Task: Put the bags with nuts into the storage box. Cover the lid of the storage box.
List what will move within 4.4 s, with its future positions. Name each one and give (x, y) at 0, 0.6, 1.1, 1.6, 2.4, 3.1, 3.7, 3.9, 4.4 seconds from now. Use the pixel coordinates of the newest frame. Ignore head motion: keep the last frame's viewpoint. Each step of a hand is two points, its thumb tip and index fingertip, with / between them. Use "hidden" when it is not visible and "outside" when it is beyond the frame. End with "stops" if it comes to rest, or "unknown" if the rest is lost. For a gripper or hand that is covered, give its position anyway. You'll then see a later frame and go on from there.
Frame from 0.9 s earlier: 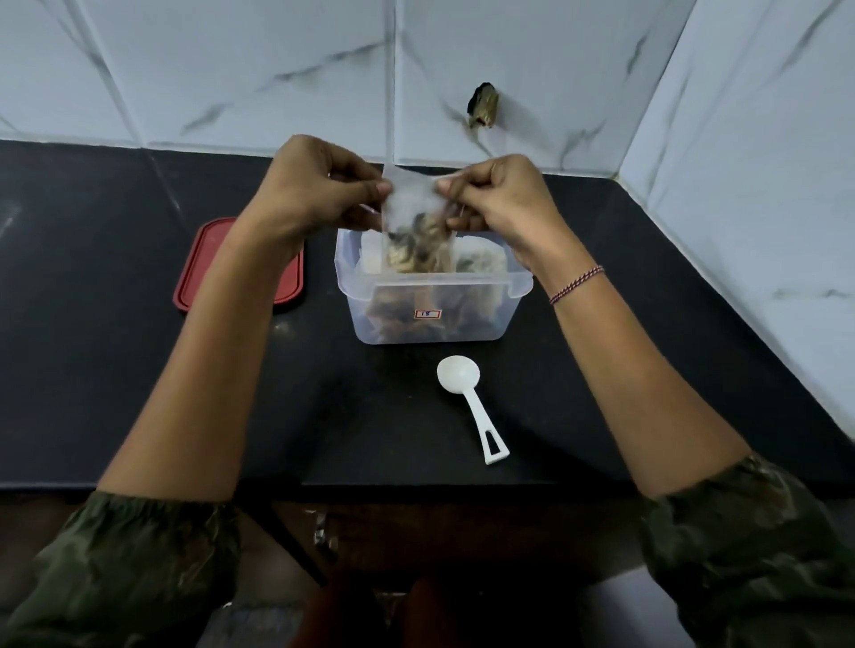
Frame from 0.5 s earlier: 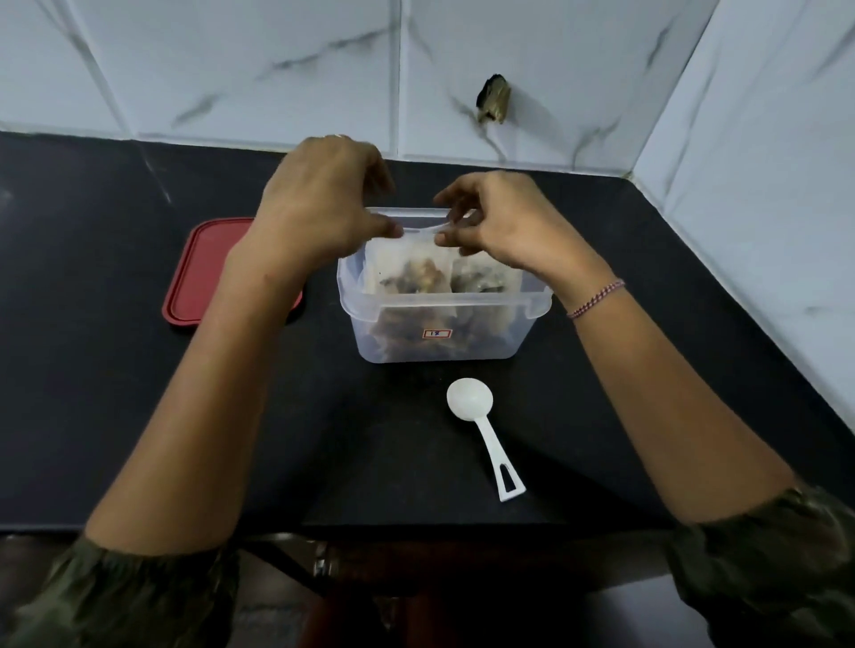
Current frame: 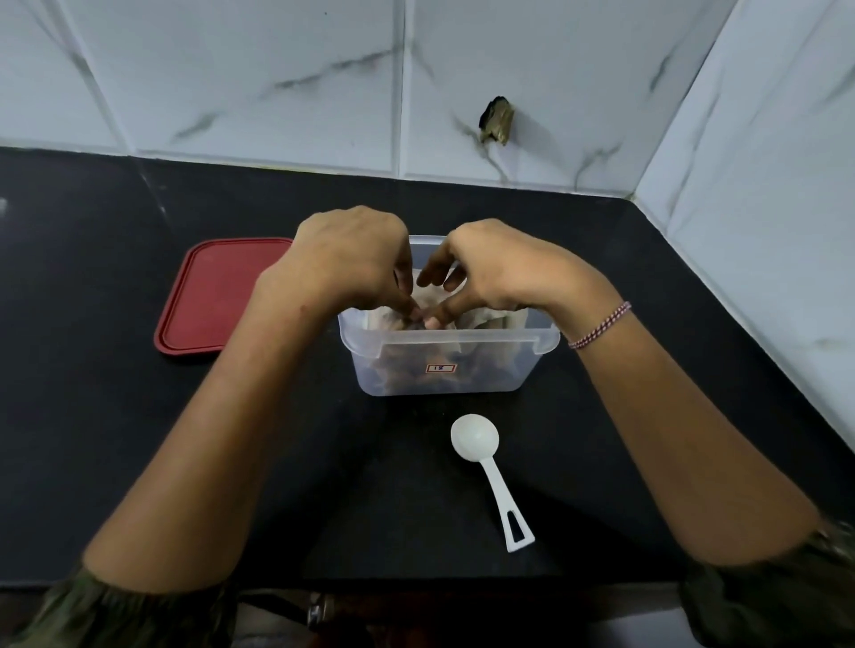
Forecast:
small translucent bag of nuts: (427, 307) (425, 311) (417, 308) (409, 305) (409, 305) (409, 305) (409, 305) hidden hidden
red plastic lid: (234, 295) (234, 295) (234, 295) (221, 297) (210, 251) (392, 166) (458, 241) (457, 265) (448, 275)
left hand: (422, 307)/(410, 291) (413, 301)/(410, 288) (254, 232)/(248, 238) (173, 306)/(170, 306) (197, 267)/(168, 258) (304, 187)/(304, 178) (359, 217)/(352, 212) (360, 231)/(349, 218) (350, 237)/(350, 265)
right hand: (419, 329)/(412, 283) (427, 320)/(408, 284) (254, 226)/(244, 221) (238, 360)/(235, 350) (250, 348)/(239, 332) (478, 89)/(482, 128) (538, 212)/(536, 198) (534, 237)/(539, 217) (542, 236)/(540, 278)

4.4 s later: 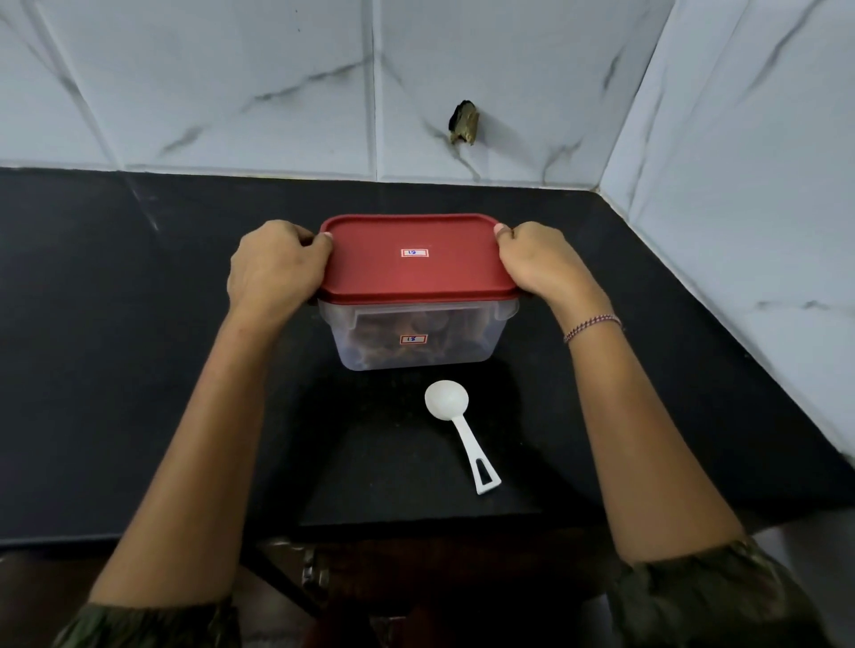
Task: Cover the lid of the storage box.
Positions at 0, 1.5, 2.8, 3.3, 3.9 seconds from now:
red plastic lid: (417, 257) (423, 252) (342, 264) stops
clear plastic storage box: (417, 319) (417, 319) (337, 344) stops
left hand: (326, 227)/(328, 253) (333, 214)/(333, 247) (281, 224)/(263, 246) (249, 229)/(259, 270) (347, 402)/(356, 429)
right hand: (501, 218)/(503, 258) (477, 205)/(469, 228) (399, 206)/(391, 240) (421, 203)/(415, 245) (472, 419)/(485, 417)

